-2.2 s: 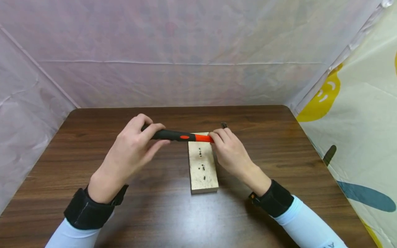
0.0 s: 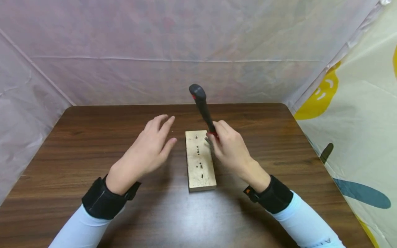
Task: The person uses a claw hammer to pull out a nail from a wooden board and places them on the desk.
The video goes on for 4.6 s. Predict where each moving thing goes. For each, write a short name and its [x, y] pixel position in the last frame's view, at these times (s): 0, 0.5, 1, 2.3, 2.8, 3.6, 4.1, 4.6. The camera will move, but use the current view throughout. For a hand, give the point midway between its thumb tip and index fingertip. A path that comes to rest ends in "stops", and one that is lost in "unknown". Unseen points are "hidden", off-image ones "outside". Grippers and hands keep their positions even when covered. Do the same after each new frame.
claw hammer with red and black handle: [209, 123] [220, 124] [217, 127] [209, 130] [206, 128] [205, 128] [218, 134] [221, 136]
left hand: [174, 127] [192, 159] [195, 162] [191, 144] [187, 145] stops
right hand: [206, 131] [212, 131] [210, 136] [205, 142] [203, 141] [201, 139] [205, 134] [214, 116]

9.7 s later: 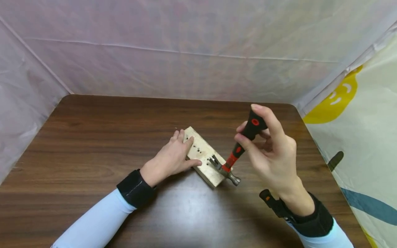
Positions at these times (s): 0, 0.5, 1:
claw hammer with red and black handle: [239, 149] [244, 153] [263, 154]
right hand: [241, 123] [251, 132] [282, 133]

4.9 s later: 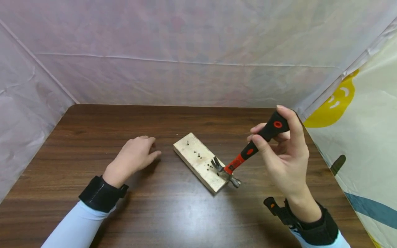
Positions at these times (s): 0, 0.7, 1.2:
left hand: [156, 151] [187, 147] [189, 150]
right hand: [262, 124] [257, 123] [251, 123]

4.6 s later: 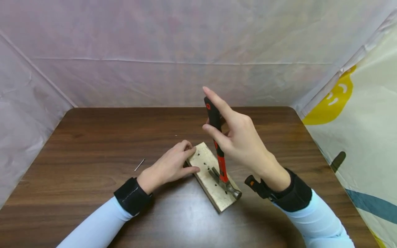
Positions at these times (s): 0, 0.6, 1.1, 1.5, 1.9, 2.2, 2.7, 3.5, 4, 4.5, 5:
claw hammer with red and black handle: [219, 147] [212, 141] [210, 139] [212, 144] [212, 145] [216, 147] [221, 150] [225, 154] [228, 156] [230, 157] [234, 157]
right hand: [203, 110] [193, 105] [193, 104] [196, 110] [197, 114] [202, 117] [210, 121] [222, 131] [227, 133] [233, 134] [239, 136]

